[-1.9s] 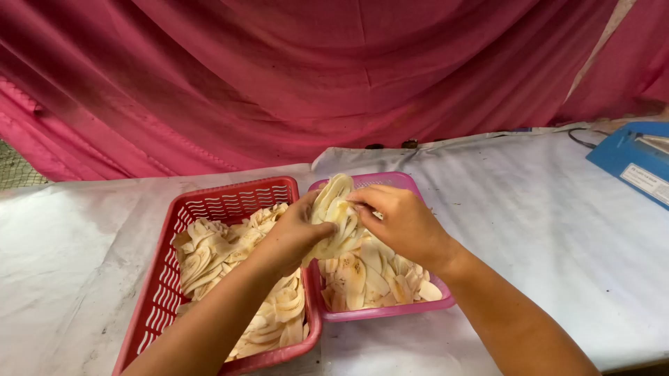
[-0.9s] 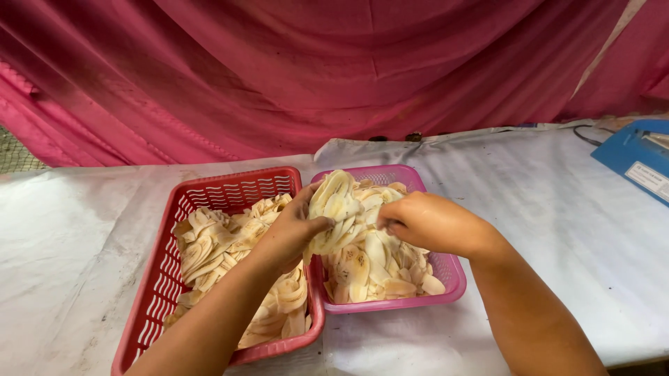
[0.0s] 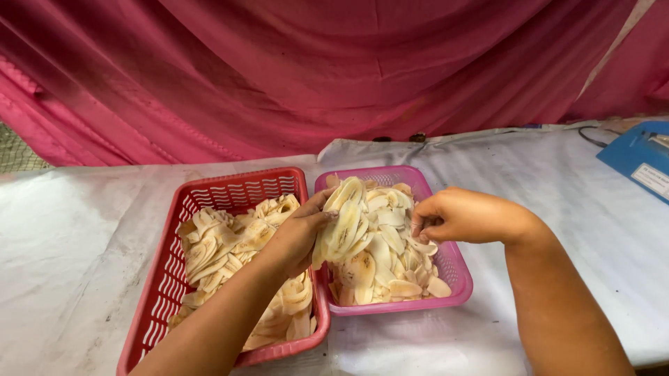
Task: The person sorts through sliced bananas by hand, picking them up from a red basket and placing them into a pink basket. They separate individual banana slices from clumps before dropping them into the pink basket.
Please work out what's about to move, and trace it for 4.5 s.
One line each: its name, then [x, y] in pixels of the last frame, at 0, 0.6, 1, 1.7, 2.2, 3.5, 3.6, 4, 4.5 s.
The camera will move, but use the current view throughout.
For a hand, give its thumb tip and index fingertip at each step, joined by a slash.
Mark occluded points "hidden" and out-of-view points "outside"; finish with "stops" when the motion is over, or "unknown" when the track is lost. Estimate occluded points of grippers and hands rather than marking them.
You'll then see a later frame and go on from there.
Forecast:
clump of banana slices: [343, 221] [340, 237] [334, 249] [331, 247] [337, 245] [332, 212] [326, 206] [337, 211] [344, 218]
banana slice: hidden hidden hidden hidden [360, 221] [398, 200] [398, 208] hidden hidden
left hand: [334, 212]/[347, 190] [333, 223]/[347, 195] [333, 232]/[354, 205] [331, 227]/[350, 198] [335, 226]/[351, 198] [322, 218]/[329, 175] [313, 212]/[319, 169] [322, 218]/[333, 172] [333, 229]/[344, 178]
right hand: [426, 235]/[417, 236] [374, 241]/[356, 232] [364, 254]/[345, 241] [362, 261]/[346, 251] [375, 214]/[360, 203] [409, 191]/[396, 179] [408, 203]/[392, 194] [376, 212]/[373, 199] [364, 232]/[369, 219]

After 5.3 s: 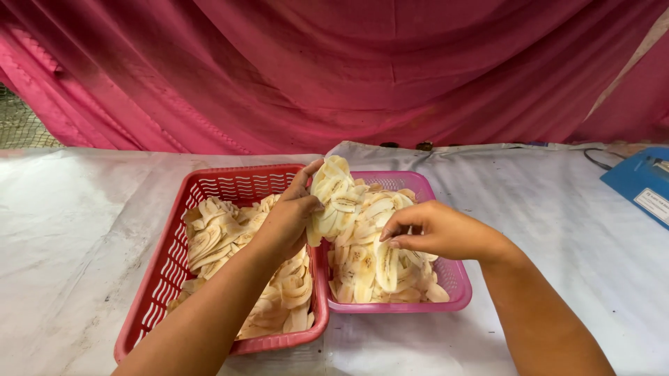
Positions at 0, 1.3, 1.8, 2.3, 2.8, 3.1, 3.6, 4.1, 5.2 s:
clump of banana slices: [332, 198] [336, 197] [343, 218] [345, 219] [347, 215] [340, 204] [347, 214] [334, 196] [356, 205]
left hand: [320, 206]/[325, 162] [320, 203]/[326, 159] [333, 216]/[342, 175] [339, 238]/[344, 177] [344, 236]/[342, 171] [328, 224]/[334, 163] [340, 239]/[344, 175] [321, 210]/[320, 157] [348, 225]/[353, 182]
right hand: [395, 246]/[384, 239] [397, 192]/[386, 182] [369, 231]/[350, 216] [363, 240]/[355, 224] [359, 227]/[358, 215] [380, 195]/[375, 187] [360, 236]/[345, 216] [376, 217]/[367, 205] [402, 176]/[396, 163]

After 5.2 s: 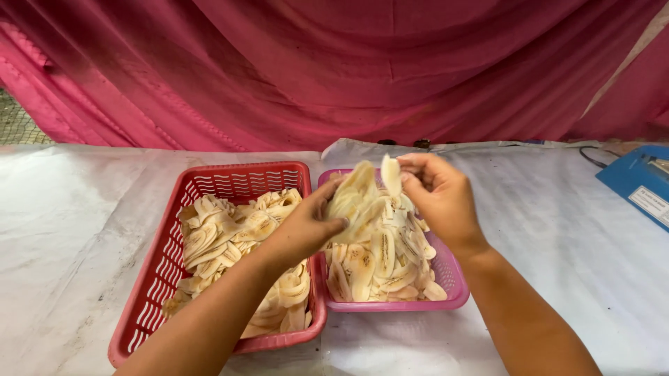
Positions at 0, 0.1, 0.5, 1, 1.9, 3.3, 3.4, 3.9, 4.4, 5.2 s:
clump of banana slices: [355, 204] [342, 191] [327, 189] [334, 191] [338, 198] [340, 197] [341, 197] [344, 200] [331, 189] [352, 201]
banana slice: hidden hidden hidden hidden hidden hidden hidden [350, 219] [358, 278] [361, 271]
left hand: [348, 223]/[353, 180] [332, 213]/[335, 175] [317, 198]/[315, 155] [328, 202]/[322, 155] [323, 208]/[328, 159] [332, 215]/[322, 158] [334, 217]/[324, 162] [337, 217]/[328, 157] [320, 208]/[309, 155] [340, 226]/[339, 159]
right hand: [402, 175]/[396, 162] [405, 182]/[397, 169] [347, 240]/[347, 229] [378, 205]/[371, 195] [350, 234]/[349, 218] [343, 237]/[345, 222] [345, 235]/[345, 221] [366, 215]/[363, 206] [366, 256]/[364, 254] [363, 215]/[365, 207]

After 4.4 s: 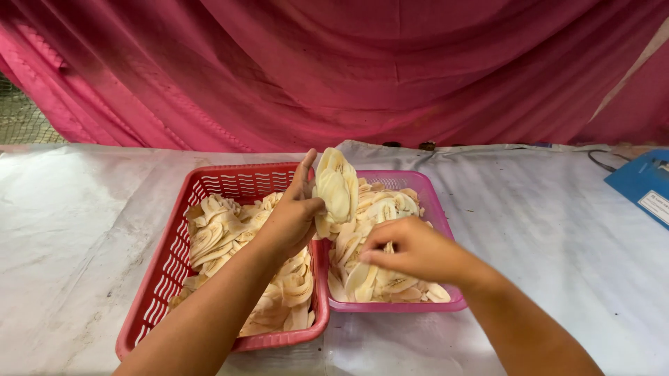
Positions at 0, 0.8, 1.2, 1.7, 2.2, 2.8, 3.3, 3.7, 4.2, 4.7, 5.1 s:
clump of banana slices: [334, 190] [355, 202] [356, 204] [337, 188] [349, 202] [353, 205] [351, 201] [345, 199] [340, 195] [345, 199] [345, 199]
left hand: [323, 209]/[313, 155] [343, 227]/[343, 160] [343, 232]/[346, 160] [329, 205]/[320, 147] [335, 220]/[335, 160] [339, 226]/[340, 167] [342, 225]/[339, 164] [335, 218]/[331, 157] [330, 215]/[325, 155] [338, 224]/[331, 161] [341, 223]/[330, 158]
right hand: [368, 257]/[366, 255] [366, 216]/[368, 208] [366, 217]/[369, 213] [367, 253]/[370, 246] [358, 238]/[355, 225] [381, 210]/[377, 200] [360, 233]/[355, 216] [388, 208]/[382, 198] [349, 246]/[350, 233] [355, 237]/[357, 222] [359, 236]/[358, 224]

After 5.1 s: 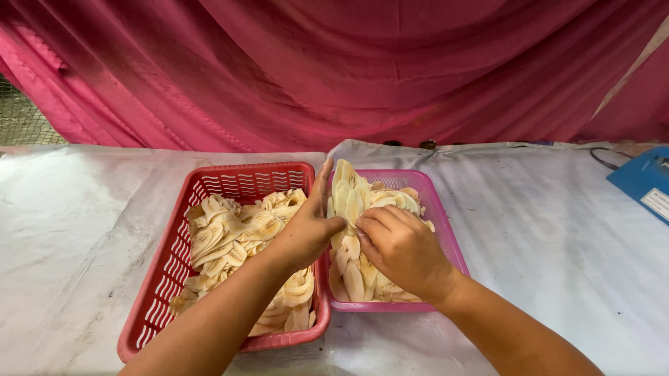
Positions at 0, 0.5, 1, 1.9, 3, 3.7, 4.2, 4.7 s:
clump of banana slices: [347, 200] [335, 187] [358, 197] [340, 185] [287, 182] [244, 149] [345, 191] [352, 205]
red plastic basket: [232, 257] [232, 257] [232, 257] [232, 257] hidden [221, 264] stops
pink plastic basket: [394, 241] [394, 241] [394, 241] [394, 241] [394, 241] [395, 240] [397, 255] [397, 255]
left hand: [343, 224]/[332, 158] [328, 206]/[315, 147] [343, 229]/[346, 160] [329, 215]/[340, 158] [309, 224]/[286, 172] [267, 169]/[242, 137] [313, 160]/[352, 162] [329, 188]/[362, 178]
right hand: [362, 236]/[361, 224] [396, 216]/[394, 209] [366, 224]/[365, 200] [367, 241]/[369, 234] unknown

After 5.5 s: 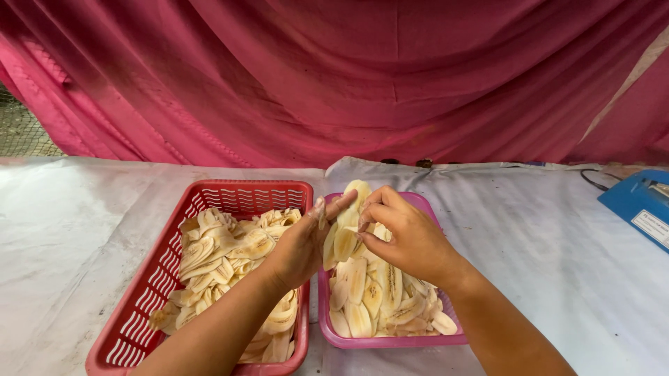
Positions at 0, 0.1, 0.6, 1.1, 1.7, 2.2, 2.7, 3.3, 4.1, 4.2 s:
clump of banana slices: [346, 226] [341, 219] [344, 236] [342, 246] [323, 220] [336, 230] [341, 222] [340, 224] [351, 240] [349, 246]
banana slice: hidden hidden hidden [351, 252] [340, 246] [366, 283] stops
left hand: [320, 201]/[355, 195] [311, 194]/[347, 188] [331, 208]/[360, 214] [343, 227]/[359, 230] [308, 198]/[329, 202] [327, 207]/[354, 217] [331, 203]/[353, 207] [331, 211]/[354, 204] [339, 239]/[369, 221] [339, 241]/[369, 223]
right hand: [360, 238]/[365, 229] [362, 244]/[365, 233] [363, 243]/[367, 234] [354, 236]/[360, 228] [358, 265]/[362, 254] [349, 251]/[348, 234] [421, 190]/[416, 183] [452, 212]/[458, 208] [368, 223]/[364, 204] [366, 227]/[367, 219]

